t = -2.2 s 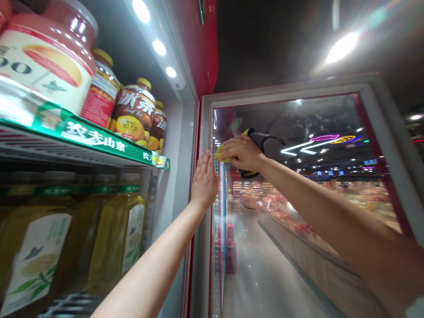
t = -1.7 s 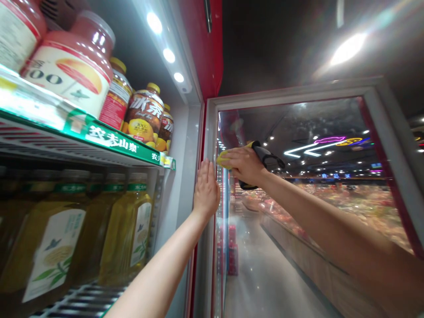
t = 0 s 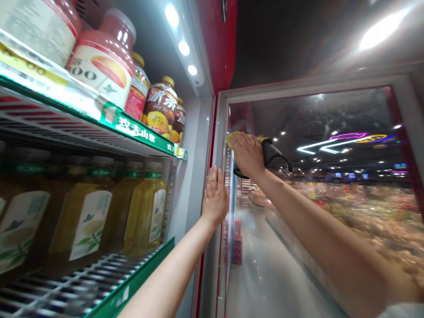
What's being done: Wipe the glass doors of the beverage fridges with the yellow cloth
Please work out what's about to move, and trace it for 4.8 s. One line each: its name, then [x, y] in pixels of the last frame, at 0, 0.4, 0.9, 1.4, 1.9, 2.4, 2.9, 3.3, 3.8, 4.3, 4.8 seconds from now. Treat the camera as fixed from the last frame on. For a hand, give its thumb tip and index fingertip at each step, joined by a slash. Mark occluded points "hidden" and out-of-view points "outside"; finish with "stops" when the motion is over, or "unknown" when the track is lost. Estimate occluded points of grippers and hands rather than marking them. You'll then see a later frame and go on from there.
yellow and dark gray cleaning cloth: [254, 153] [271, 152] [265, 143] [281, 146] [313, 136] [330, 135] [358, 164] [372, 159] [378, 166] [395, 166] [406, 163]
left hand: [222, 189]/[221, 169] [228, 177]/[226, 158] [229, 179]/[228, 159] [231, 164]/[233, 146] [249, 153]/[250, 135] [272, 159]/[274, 139] [294, 163]/[298, 143] [312, 163]/[318, 142] [331, 161]/[337, 143] [335, 166]/[341, 147] [337, 166]/[344, 146]
right hand: [233, 152]/[225, 143] [250, 154]/[239, 148] [244, 143]/[235, 138] [258, 146]/[249, 133] [285, 135]/[275, 125] [305, 131]/[296, 117] [335, 153]/[330, 134] [352, 146]/[351, 128] [357, 153]/[357, 136] [372, 153]/[360, 140] [383, 153]/[370, 141]

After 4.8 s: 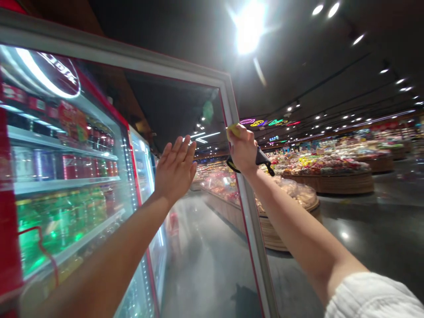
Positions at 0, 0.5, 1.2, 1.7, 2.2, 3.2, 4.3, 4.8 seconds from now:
yellow and dark gray cleaning cloth: [246, 150] [239, 137] [227, 155] [222, 164] [208, 169] [182, 180] [178, 184] [174, 190]
left hand: [196, 164]/[198, 141] [195, 163]/[198, 141] [195, 164]/[196, 142] [192, 166]/[196, 146] [163, 175]/[164, 148] [122, 197]/[117, 167] [74, 227]/[45, 194] [75, 231]/[44, 201]
right hand: [233, 144]/[227, 133] [236, 134]/[228, 122] [213, 152]/[214, 136] [208, 159]/[206, 143] [197, 162]/[187, 149] [171, 178]/[153, 167] [156, 181]/[135, 171] [149, 185]/[126, 174]

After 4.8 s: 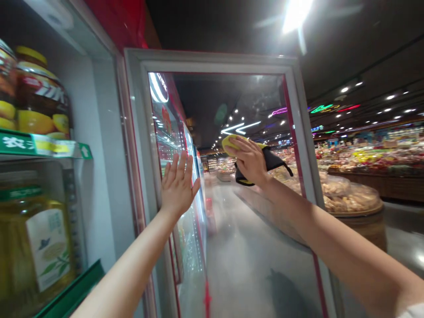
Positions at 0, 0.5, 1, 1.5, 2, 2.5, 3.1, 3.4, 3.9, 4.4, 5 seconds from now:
yellow and dark gray cleaning cloth: [253, 159] [233, 153] [213, 160] [201, 162] [195, 172] [176, 161] [184, 185] [177, 158] [194, 163] [219, 175] [241, 185]
left hand: [198, 178]/[192, 157] [188, 183]/[179, 158] [167, 191]/[153, 167] [160, 207]/[151, 184] [159, 209]/[152, 185] [156, 211]/[147, 188] [142, 216]/[131, 190] [142, 213]/[132, 187] [146, 212]/[139, 187] [159, 202]/[159, 178] [193, 184]/[196, 162]
right hand: [235, 155]/[221, 147] [213, 151]/[203, 136] [193, 160]/[180, 148] [180, 165]/[163, 157] [177, 179]/[159, 175] [155, 161]/[135, 156] [161, 190]/[141, 189] [154, 165]/[135, 160] [171, 170]/[156, 158] [196, 180]/[186, 166] [223, 180]/[214, 164]

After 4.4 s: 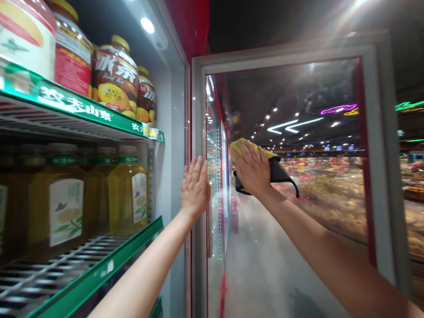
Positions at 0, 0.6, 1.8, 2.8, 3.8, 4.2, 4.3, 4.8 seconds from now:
yellow and dark gray cleaning cloth: [257, 166] [279, 179] [322, 167] [339, 177] [358, 188] [367, 175] [372, 190] [371, 149]
left hand: [204, 180]/[207, 160] [232, 171]/[238, 151] [267, 168]/[272, 148] [295, 175]/[312, 158] [307, 178]/[319, 159] [310, 180]/[325, 160] stops
right hand: [235, 167]/[228, 154] [260, 171]/[254, 156] [307, 159]/[306, 144] [324, 171]/[328, 151] [349, 180]/[340, 163] [355, 167]/[348, 151] [359, 181]/[351, 164] [360, 140]/[353, 125]

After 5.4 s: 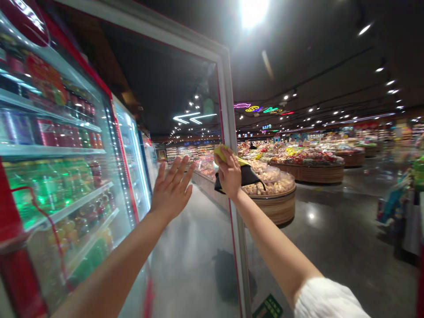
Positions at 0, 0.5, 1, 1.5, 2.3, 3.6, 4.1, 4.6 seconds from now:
yellow and dark gray cleaning cloth: [232, 171] [223, 183] [219, 189] [213, 188] [211, 190] [160, 207] [158, 214] [133, 244]
left hand: [191, 185]/[197, 164] [190, 186]/[196, 164] [172, 203]/[178, 182] [167, 214]/[174, 192] [145, 235]/[144, 209] [106, 266]/[98, 238] [181, 209]/[159, 189] [168, 234]/[159, 214]
right hand: [221, 169]/[213, 158] [214, 180]/[213, 163] [214, 183]/[209, 171] [203, 184]/[202, 167] [202, 188]/[189, 176] [139, 209]/[122, 194] [197, 188]/[191, 170] [198, 205]/[193, 187]

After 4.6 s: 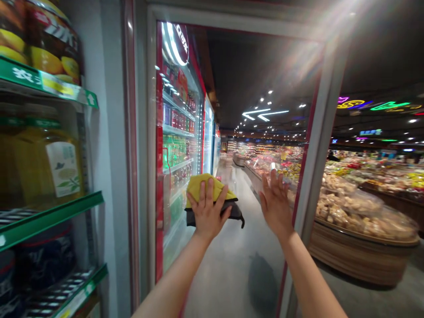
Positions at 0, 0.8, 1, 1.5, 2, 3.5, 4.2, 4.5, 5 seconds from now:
yellow and dark gray cleaning cloth: [210, 200] [205, 177] [198, 186] [178, 182] [174, 184] [148, 173] [177, 189] [170, 205] [190, 198]
left hand: [232, 205]/[230, 186] [227, 181]/[220, 159] [219, 189]/[216, 169] [198, 181]/[193, 162] [189, 184]/[184, 166] [167, 172]/[163, 154] [193, 192]/[190, 173] [187, 201]/[181, 184] [209, 197]/[206, 179]
right hand: [262, 192]/[264, 173] [262, 194]/[264, 174] [256, 198]/[255, 178] [247, 200]/[244, 179] [245, 202]/[245, 181] [245, 203]/[245, 182] [246, 202]/[247, 180] [248, 200]/[250, 178] [268, 209]/[268, 192]

